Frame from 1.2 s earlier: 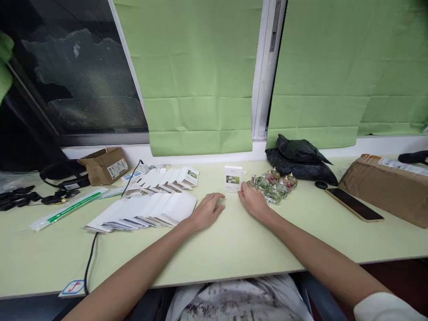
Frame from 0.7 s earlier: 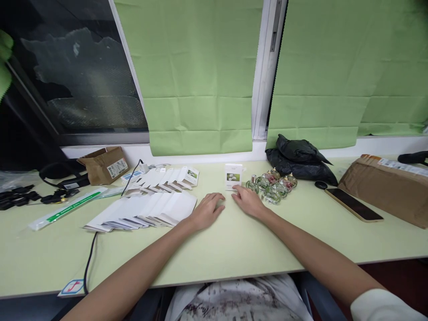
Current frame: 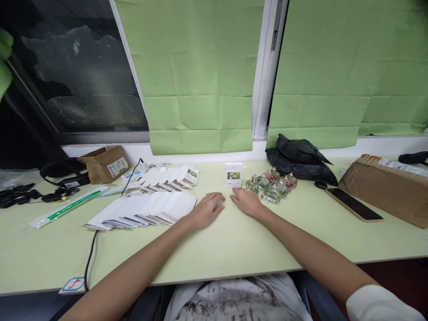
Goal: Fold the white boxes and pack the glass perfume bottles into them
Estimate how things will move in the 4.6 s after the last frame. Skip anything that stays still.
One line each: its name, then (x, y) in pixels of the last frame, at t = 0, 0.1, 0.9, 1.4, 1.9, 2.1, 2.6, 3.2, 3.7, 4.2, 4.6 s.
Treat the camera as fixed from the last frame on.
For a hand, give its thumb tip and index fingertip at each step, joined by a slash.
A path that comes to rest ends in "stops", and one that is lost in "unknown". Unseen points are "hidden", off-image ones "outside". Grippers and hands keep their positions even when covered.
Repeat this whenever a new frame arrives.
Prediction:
white perfume box with green picture: (190, 177) (190, 177) (192, 178) (215, 187) (216, 188) (215, 189) (216, 190) (218, 190) (220, 191) (222, 189) (222, 187)
left hand: (224, 206)/(226, 202) (222, 205)/(224, 201) (198, 181)/(193, 177) (218, 194)/(217, 186) (205, 209)/(204, 191) (194, 203)/(195, 188) (204, 202)/(215, 189) (215, 196)/(216, 189) (212, 202)/(217, 188) (218, 196)/(217, 189) (218, 195)/(220, 189)
right hand: (231, 196)/(234, 195) (231, 197)/(233, 195) (232, 196)/(233, 194) (234, 194)/(233, 192) (231, 198)/(225, 189) (228, 203)/(220, 191) (227, 203)/(219, 196) (228, 196)/(226, 183) (230, 195)/(226, 188) (231, 193)/(227, 187) (230, 194)/(229, 186)

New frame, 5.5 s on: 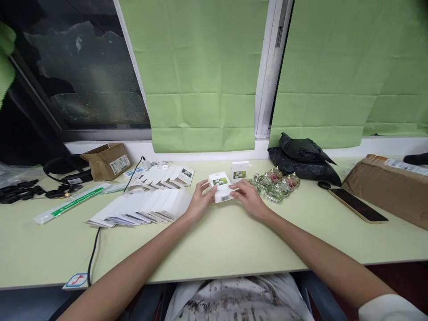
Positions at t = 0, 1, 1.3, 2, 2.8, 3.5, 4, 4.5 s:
white perfume box with green picture: (221, 187) (220, 183) (215, 176) stops
round pale green glass perfume bottle: (274, 193) (274, 193) (274, 193) (273, 193) (272, 192) (237, 203) stops
left hand: (215, 186)/(209, 179) (214, 192)/(213, 186) (211, 185)/(210, 177) (214, 188)/(207, 181) (225, 204)/(225, 202) (233, 208)/(231, 196) (235, 208)/(232, 204) (232, 206)/(229, 201)
right hand: (232, 193)/(229, 190) (233, 194)/(230, 187) (232, 196)/(230, 192) (248, 179)/(250, 182) (274, 181)/(276, 181) (237, 192)/(237, 194) (244, 184)/(245, 185) (270, 196)/(274, 201)

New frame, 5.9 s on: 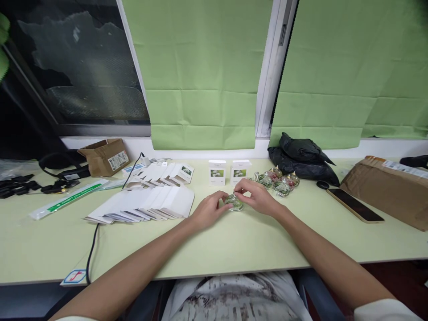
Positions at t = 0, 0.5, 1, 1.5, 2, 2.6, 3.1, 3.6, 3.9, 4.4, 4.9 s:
round pale green glass perfume bottle: (234, 202) (234, 203) (235, 202) (235, 202) (235, 202) (234, 203) (234, 203) (238, 199) (246, 189) (251, 185) (251, 185)
right hand: (238, 194)/(237, 196) (239, 194)/(239, 198) (240, 191)/(239, 190) (263, 182)/(266, 186) (252, 194)/(255, 195) (236, 192)/(234, 190) (236, 195)/(235, 195) (240, 191)/(240, 189) (247, 182)/(247, 181) (250, 176)/(251, 174) (250, 175)/(251, 173)

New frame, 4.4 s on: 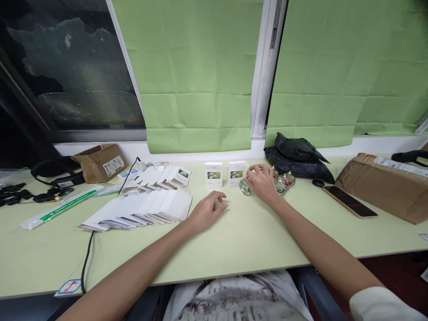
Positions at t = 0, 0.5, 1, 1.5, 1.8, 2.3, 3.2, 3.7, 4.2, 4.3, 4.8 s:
plain white cardboard insert: (179, 205) (179, 205) (179, 205) (177, 203) (182, 207) (219, 207) (216, 201) (219, 199) (216, 199) (217, 199) (221, 197)
left hand: (226, 205)/(226, 200) (225, 205)/(226, 200) (212, 195)/(213, 192) (193, 205)/(197, 194) (210, 203)/(210, 199) (228, 212)/(221, 196) (218, 189)/(209, 180) (217, 188)/(209, 181) (214, 186)/(207, 181) (213, 186)/(207, 180) (210, 183)/(205, 181)
right hand: (247, 177)/(248, 175) (247, 176)/(248, 174) (249, 177)/(245, 175) (235, 194)/(231, 194) (234, 195)/(231, 197) (234, 198)/(236, 204) (223, 205)/(227, 206) (224, 205)/(224, 192) (225, 206)/(218, 194) (225, 208)/(218, 197) (226, 214)/(224, 202)

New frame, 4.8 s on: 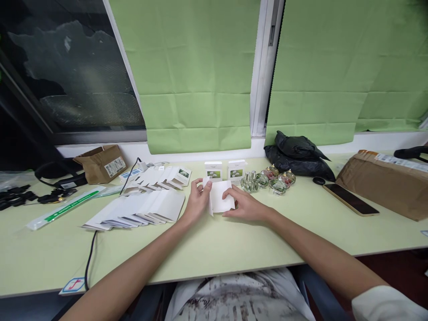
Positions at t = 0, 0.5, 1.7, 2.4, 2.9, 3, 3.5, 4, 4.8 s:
white perfume box with green picture: (213, 171) (213, 171) (213, 171) (213, 171) (213, 171) (213, 173) (217, 176) (220, 178) (224, 186)
plain white cardboard insert: (220, 196) (221, 193) (226, 185) (225, 185) (229, 187) (229, 188) (230, 186) (232, 182) (249, 170)
left hand: (209, 182)/(205, 180) (200, 183)/(211, 177) (222, 195)/(224, 189) (221, 194)/(222, 192) (210, 186)/(214, 182) (210, 183)/(205, 174) (216, 187)/(215, 188) (218, 192)/(220, 185) (209, 190)/(215, 180)
right hand: (226, 213)/(224, 201) (232, 195)/(230, 183) (232, 187)/(234, 188) (231, 189)/(229, 186) (230, 190)/(229, 183) (230, 190)/(229, 182) (231, 189)/(231, 182) (233, 185)/(234, 180) (248, 174)/(252, 168)

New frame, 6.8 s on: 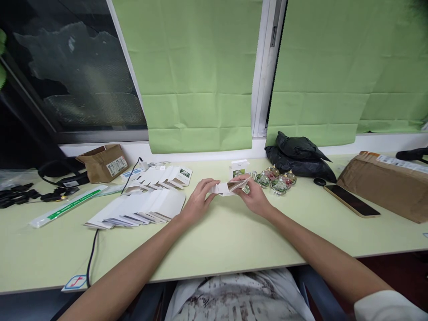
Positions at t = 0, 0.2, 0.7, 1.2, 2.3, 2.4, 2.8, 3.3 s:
plain white cardboard insert: (237, 184) (236, 182) (234, 185) (230, 186) (226, 189) stops
right hand: (234, 189)/(234, 183) (236, 187)/(235, 177) (238, 189)/(236, 177) (238, 189)/(237, 180) (238, 189)/(232, 192) (238, 190)/(232, 192) (240, 190)/(228, 192) (236, 193)/(228, 193)

